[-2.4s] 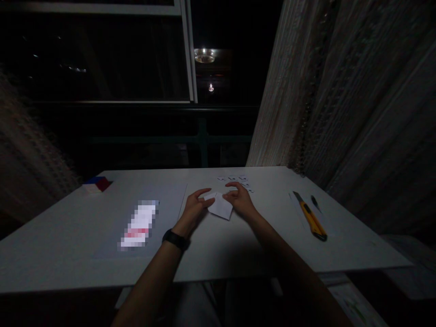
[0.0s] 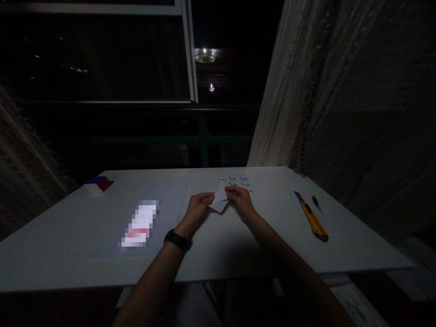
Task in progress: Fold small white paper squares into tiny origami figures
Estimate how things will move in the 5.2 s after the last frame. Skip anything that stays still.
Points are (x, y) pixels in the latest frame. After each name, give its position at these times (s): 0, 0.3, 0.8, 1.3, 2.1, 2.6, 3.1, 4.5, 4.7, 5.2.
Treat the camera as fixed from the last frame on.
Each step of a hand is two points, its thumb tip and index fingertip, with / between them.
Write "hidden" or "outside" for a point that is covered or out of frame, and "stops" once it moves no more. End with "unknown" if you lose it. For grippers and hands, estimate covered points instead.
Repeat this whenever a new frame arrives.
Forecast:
right hand: (226, 194)/(225, 191) (222, 195)/(223, 197) (222, 197)/(227, 190) (224, 193)/(227, 187) (222, 194)/(221, 201) stops

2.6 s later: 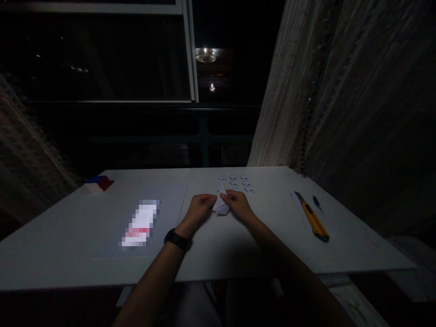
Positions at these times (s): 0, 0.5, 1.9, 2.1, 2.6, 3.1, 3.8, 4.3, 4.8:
right hand: (221, 196)/(221, 202) (222, 195)/(221, 201) (221, 195)/(218, 198) (221, 195)/(219, 199) (220, 196)/(218, 201) (222, 195)/(218, 201) (223, 196)/(222, 194) (224, 197)/(221, 194) (221, 196)/(227, 193)

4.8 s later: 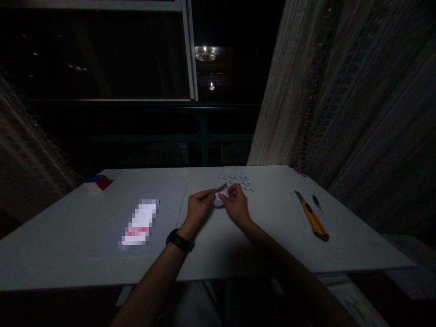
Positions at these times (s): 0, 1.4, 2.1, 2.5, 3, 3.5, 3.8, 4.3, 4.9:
left hand: (217, 196)/(216, 190) (219, 198)/(221, 200) (216, 195)/(216, 196) (218, 195)/(219, 195) (219, 195)/(219, 193) (217, 196)/(213, 196) (220, 198)/(217, 197) stops
right hand: (221, 195)/(227, 192) (221, 203)/(219, 193) (221, 194)/(221, 192) (223, 195)/(224, 196) (222, 194)/(225, 196) (218, 202)/(221, 193) (220, 206)/(221, 198) (222, 196)/(224, 197) (221, 197)/(223, 198)

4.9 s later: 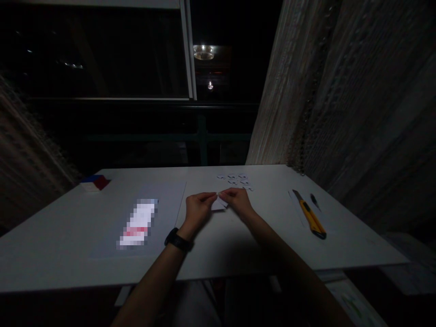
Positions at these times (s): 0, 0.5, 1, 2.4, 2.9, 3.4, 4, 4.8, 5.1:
left hand: (217, 197)/(217, 194) (215, 195)/(213, 193) (219, 199)/(217, 197) (216, 194)/(217, 198) (217, 196)/(217, 200) (211, 191)/(213, 192) (217, 195)/(219, 192) (211, 192)/(211, 188) (211, 194)/(212, 189)
right hand: (220, 196)/(221, 197) (220, 195)/(224, 198) (221, 194)/(222, 197) (219, 200)/(221, 191) (221, 194)/(222, 196) (223, 195)/(222, 185) (225, 191)/(226, 188) (223, 193)/(222, 189) (226, 190)/(221, 186)

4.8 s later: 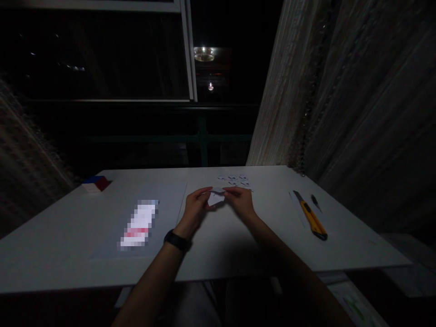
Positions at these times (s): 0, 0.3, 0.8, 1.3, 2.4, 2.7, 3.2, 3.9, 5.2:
left hand: (212, 193)/(212, 188) (211, 194)/(213, 189) (216, 198)/(217, 192) (216, 198)/(216, 192) (217, 200)/(216, 194) (217, 202)/(216, 196) (218, 204)/(217, 196) stops
right hand: (224, 194)/(223, 190) (227, 191)/(222, 186) (222, 196)/(218, 190) (222, 199)/(218, 192) (222, 200)/(219, 192) (221, 204)/(217, 195) (220, 205)/(216, 195) (222, 203)/(218, 193) (222, 201)/(217, 196)

